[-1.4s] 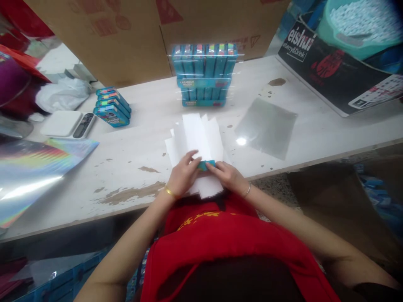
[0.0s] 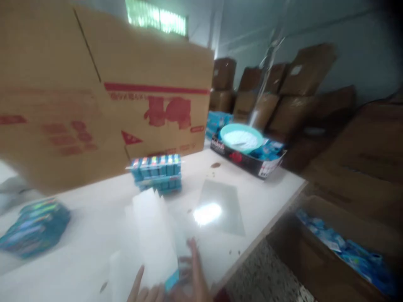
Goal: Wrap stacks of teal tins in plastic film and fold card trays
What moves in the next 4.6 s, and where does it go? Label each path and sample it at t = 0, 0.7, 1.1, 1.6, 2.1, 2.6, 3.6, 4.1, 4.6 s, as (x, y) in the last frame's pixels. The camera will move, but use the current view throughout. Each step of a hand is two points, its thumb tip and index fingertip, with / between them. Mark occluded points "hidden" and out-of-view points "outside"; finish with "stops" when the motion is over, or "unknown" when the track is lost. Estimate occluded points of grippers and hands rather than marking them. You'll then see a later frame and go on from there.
white and teal card tray blank: (154, 239) (140, 263) (147, 273) (146, 264) (143, 268) (147, 264) (158, 269) (160, 268) (153, 276)
left hand: (158, 290)/(171, 291) (185, 281)/(187, 269) outside (144, 290)/(141, 287) (136, 299)/outside (136, 301)/outside outside outside/(167, 301) unknown
right hand: (173, 288)/(187, 242) (166, 278)/(169, 253) (174, 239)/(171, 242) (168, 283)/(161, 270) (174, 266)/(172, 275) (166, 280)/(172, 277) outside outside outside

